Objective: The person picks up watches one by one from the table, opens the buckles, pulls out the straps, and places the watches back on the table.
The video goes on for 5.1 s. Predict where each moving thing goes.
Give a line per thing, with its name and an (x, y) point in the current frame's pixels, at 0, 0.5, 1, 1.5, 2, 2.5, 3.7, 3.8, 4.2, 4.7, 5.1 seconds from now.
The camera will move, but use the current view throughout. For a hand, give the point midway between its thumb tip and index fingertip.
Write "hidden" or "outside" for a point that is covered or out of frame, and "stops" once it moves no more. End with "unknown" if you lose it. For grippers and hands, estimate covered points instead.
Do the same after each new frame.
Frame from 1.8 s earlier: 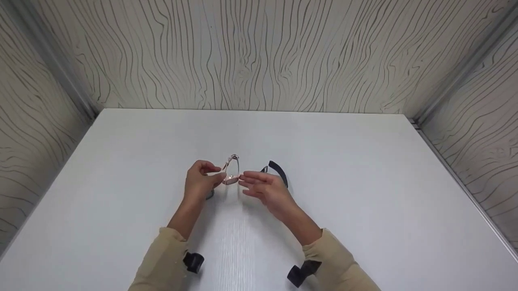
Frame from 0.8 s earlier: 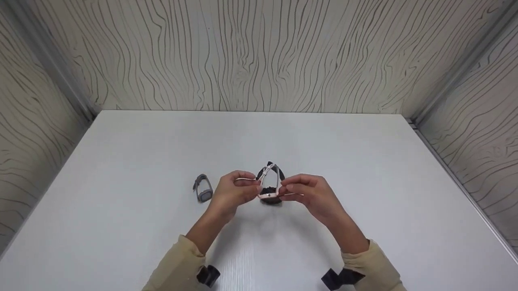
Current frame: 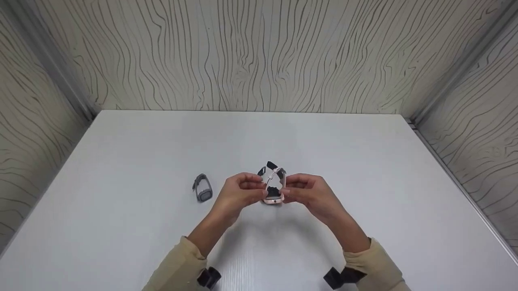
pink wristwatch: (274, 188) (275, 193) (274, 195) (274, 197) (274, 199) (274, 201) (275, 198) (275, 198) (276, 198) (272, 202) (273, 202)
left hand: (271, 194) (278, 197) (278, 199) (281, 202) (281, 202) (281, 204) (278, 203) (277, 203) (273, 205) (287, 201) (284, 201)

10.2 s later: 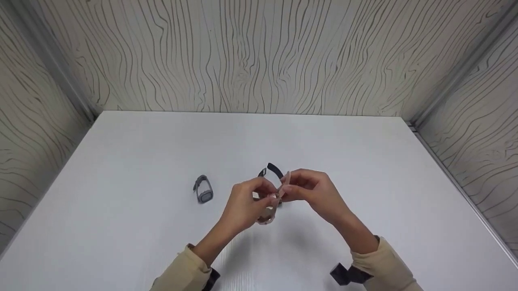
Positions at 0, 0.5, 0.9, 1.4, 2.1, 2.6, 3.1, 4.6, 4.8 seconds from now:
pink wristwatch: (273, 202) (273, 203) (274, 203) (276, 201) (278, 205) (277, 201) (275, 196) (300, 186) (303, 185)
left hand: (283, 203) (283, 206) (285, 207) (284, 208) (282, 206) (281, 203) (270, 195) (292, 186) (295, 187)
right hand: (289, 195) (290, 195) (291, 194) (294, 191) (286, 202) (287, 204) (290, 202) (316, 187) (319, 187)

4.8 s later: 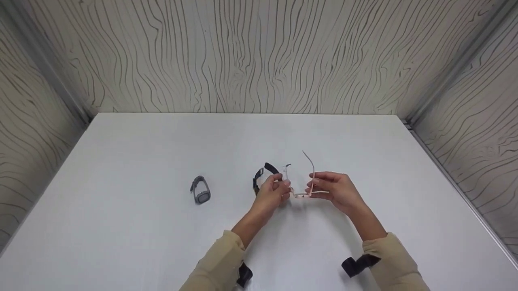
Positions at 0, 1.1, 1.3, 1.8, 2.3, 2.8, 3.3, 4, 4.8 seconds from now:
left hand: (293, 186) (303, 193) (303, 193) (302, 192) (291, 186) (247, 179) (218, 182) (192, 188) (194, 198)
right hand: (316, 186) (321, 194) (322, 194) (324, 192) (321, 185) (305, 185) (287, 187) (254, 200) (229, 207)

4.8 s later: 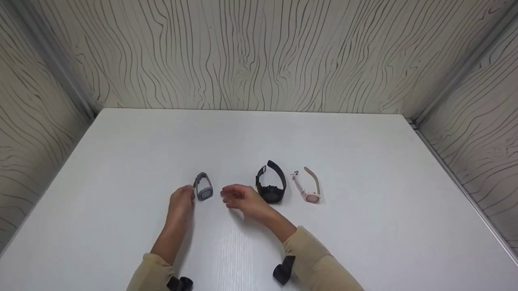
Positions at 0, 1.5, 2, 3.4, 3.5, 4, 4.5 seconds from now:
gray-blue wristwatch: (203, 187) (210, 184) (223, 180) (257, 186) (259, 186) (264, 189) (266, 194)
left hand: (196, 194) (210, 194) (223, 191) (256, 196) (256, 196) (263, 198) (269, 201)
right hand: (231, 204) (230, 199) (245, 192) (282, 194) (281, 195) (278, 197) (279, 201)

